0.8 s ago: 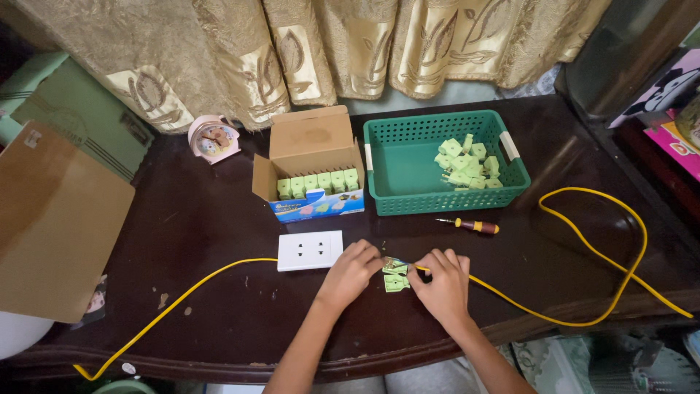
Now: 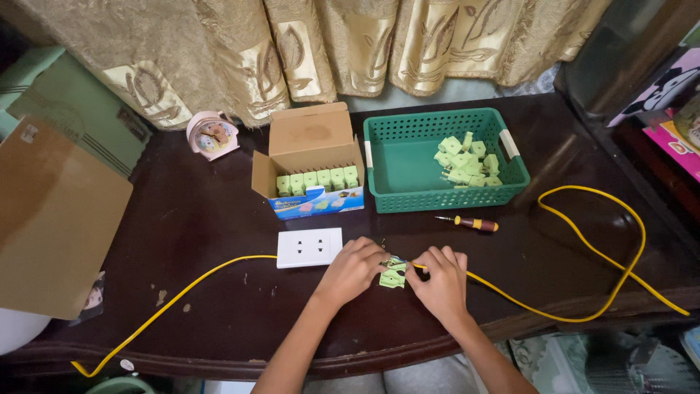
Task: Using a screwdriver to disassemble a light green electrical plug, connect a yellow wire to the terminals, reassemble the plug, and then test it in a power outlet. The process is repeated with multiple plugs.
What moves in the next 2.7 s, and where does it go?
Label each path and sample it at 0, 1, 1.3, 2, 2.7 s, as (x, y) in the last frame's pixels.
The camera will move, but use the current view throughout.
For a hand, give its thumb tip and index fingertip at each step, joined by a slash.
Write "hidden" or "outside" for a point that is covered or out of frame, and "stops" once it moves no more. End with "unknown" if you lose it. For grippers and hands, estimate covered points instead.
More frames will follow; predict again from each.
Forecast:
left hand: (388, 269)/(387, 260) (386, 272)/(388, 265) (384, 271)/(389, 258) (386, 271)/(382, 273) (401, 302)/(388, 279)

